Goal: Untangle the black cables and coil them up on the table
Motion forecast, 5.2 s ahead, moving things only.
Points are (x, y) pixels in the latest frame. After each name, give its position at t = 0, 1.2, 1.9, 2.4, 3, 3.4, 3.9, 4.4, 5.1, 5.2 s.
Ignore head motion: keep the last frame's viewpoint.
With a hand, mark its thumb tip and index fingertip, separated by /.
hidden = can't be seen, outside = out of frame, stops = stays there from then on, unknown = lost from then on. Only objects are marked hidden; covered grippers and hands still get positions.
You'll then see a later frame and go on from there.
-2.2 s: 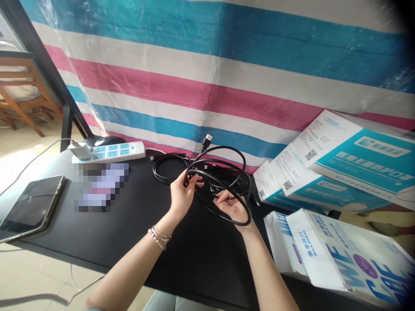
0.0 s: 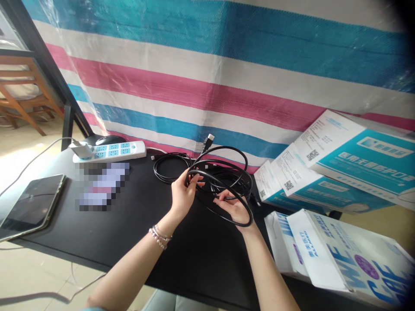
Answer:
thick black HDMI cable: (219, 180) (219, 181) (220, 182) (194, 166) (193, 165) (196, 169) (202, 173) (202, 174) (202, 177) (202, 177)
left hand: (198, 175)/(199, 172) (198, 175)/(198, 171) (198, 175)/(198, 171) (179, 164)/(177, 162) (178, 162)/(177, 164) (181, 163)/(179, 165) (184, 166)/(180, 161) (184, 167)/(181, 160) stops
right hand: (215, 199)/(220, 202) (214, 200)/(219, 202) (214, 200)/(221, 202) (215, 200)/(230, 202) (221, 194)/(231, 202) (222, 193)/(232, 202) (236, 186)/(244, 197) (242, 185)/(251, 197) stops

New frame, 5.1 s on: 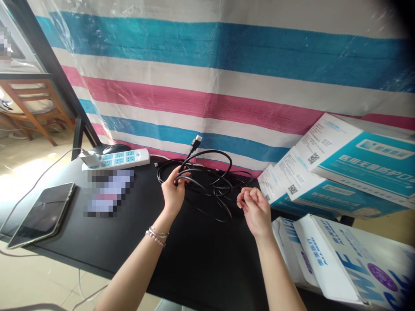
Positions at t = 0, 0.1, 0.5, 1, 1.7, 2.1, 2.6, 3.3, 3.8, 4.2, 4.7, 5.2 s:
thick black HDMI cable: (204, 182) (204, 183) (205, 184) (206, 187) (206, 193) (206, 196) (206, 199) (202, 208) (203, 212) (206, 212) (209, 211) (208, 208)
left hand: (185, 175)/(184, 166) (185, 176)/(184, 166) (186, 177)/(184, 167) (185, 181)/(187, 169) (186, 183)/(191, 171) (189, 182)/(194, 173) (188, 181)/(195, 173) (195, 181)/(197, 180) (201, 184)/(205, 184) (200, 184)/(204, 184) (201, 185)/(206, 185) (197, 184)/(202, 178)
right hand: (244, 190)/(254, 202) (245, 190)/(255, 202) (246, 191)/(256, 202) (248, 190)/(256, 202) (246, 191)/(257, 203) (247, 190)/(258, 202) (249, 191)/(258, 202) (252, 190)/(262, 202) (253, 191)/(263, 202) (255, 197)/(244, 196) (238, 197)/(227, 197) (252, 199)/(239, 197)

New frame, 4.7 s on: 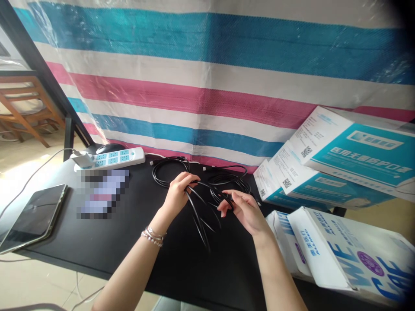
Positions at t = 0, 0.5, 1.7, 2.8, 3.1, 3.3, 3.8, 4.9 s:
thick black HDMI cable: (204, 207) (203, 205) (190, 208) (193, 208) (196, 206) (197, 204) (194, 206) (206, 200)
left hand: (196, 182)/(201, 182) (192, 181)/(197, 175) (199, 182)/(197, 184) (194, 185)/(197, 183) (194, 182)/(195, 186) (192, 180)/(193, 184) (193, 179)/(193, 185) (195, 183)/(192, 189)
right hand: (233, 192)/(222, 193) (246, 194)/(234, 192) (226, 225)/(214, 217) (213, 223)/(198, 210) (218, 218)/(199, 206) (220, 209)/(201, 206) (214, 216)/(201, 212) (221, 200)/(218, 207)

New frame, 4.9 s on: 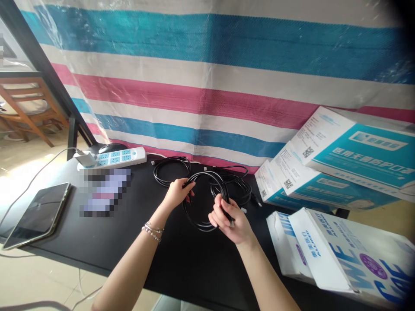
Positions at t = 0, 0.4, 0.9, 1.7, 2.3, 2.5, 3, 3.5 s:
thick black HDMI cable: (206, 200) (210, 198) (210, 199) (209, 194) (208, 193) (207, 193) (208, 191) (210, 192)
left hand: (196, 183)/(193, 189) (199, 188)/(197, 189) (203, 189)/(202, 191) (202, 192)/(201, 189) (199, 183)/(200, 188) (198, 183)/(198, 189) (197, 183)/(198, 189) (202, 183)/(199, 190)
right hand: (221, 200)/(218, 207) (225, 209)/(218, 213) (229, 224)/(215, 217) (228, 220)/(216, 214) (228, 223)/(213, 210) (222, 223)/(211, 209) (215, 216)/(218, 214) (219, 219)/(223, 220)

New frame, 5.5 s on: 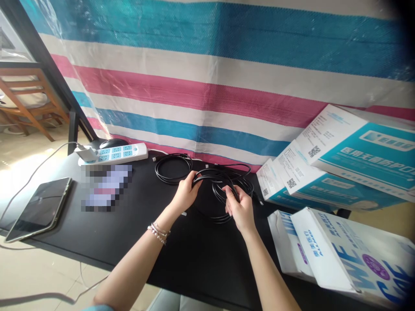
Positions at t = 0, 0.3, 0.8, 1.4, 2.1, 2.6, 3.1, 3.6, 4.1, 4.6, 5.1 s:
thick black HDMI cable: (213, 194) (212, 192) (212, 193) (211, 199) (211, 199) (209, 197) (207, 202) (207, 204) (210, 205) (211, 203) (212, 201)
left hand: (201, 181)/(202, 178) (196, 181)/(202, 168) (199, 178)/(203, 175) (207, 182)/(207, 176) (201, 175)/(207, 173) (199, 175)/(204, 173) (201, 174)/(202, 188) (200, 178)/(195, 189) (202, 175)/(196, 188) (200, 174)/(199, 183) (199, 175)/(209, 172)

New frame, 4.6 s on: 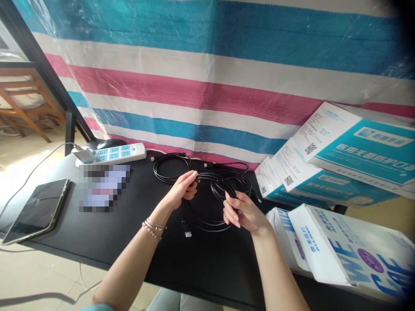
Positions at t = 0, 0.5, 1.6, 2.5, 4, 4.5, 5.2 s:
thick black HDMI cable: (209, 201) (210, 200) (207, 198) (210, 198) (205, 198) (206, 197) (214, 190)
left hand: (198, 173)/(197, 182) (197, 174)/(207, 171) (198, 182)/(207, 182) (199, 180)/(206, 181) (197, 174)/(196, 181) (196, 172)/(194, 182) (201, 175)/(197, 176)
right hand: (228, 198)/(233, 205) (238, 183)/(233, 203) (231, 205)/(229, 204) (232, 206)/(228, 208) (226, 190)/(229, 202) (229, 192)/(220, 197) (233, 185)/(242, 197)

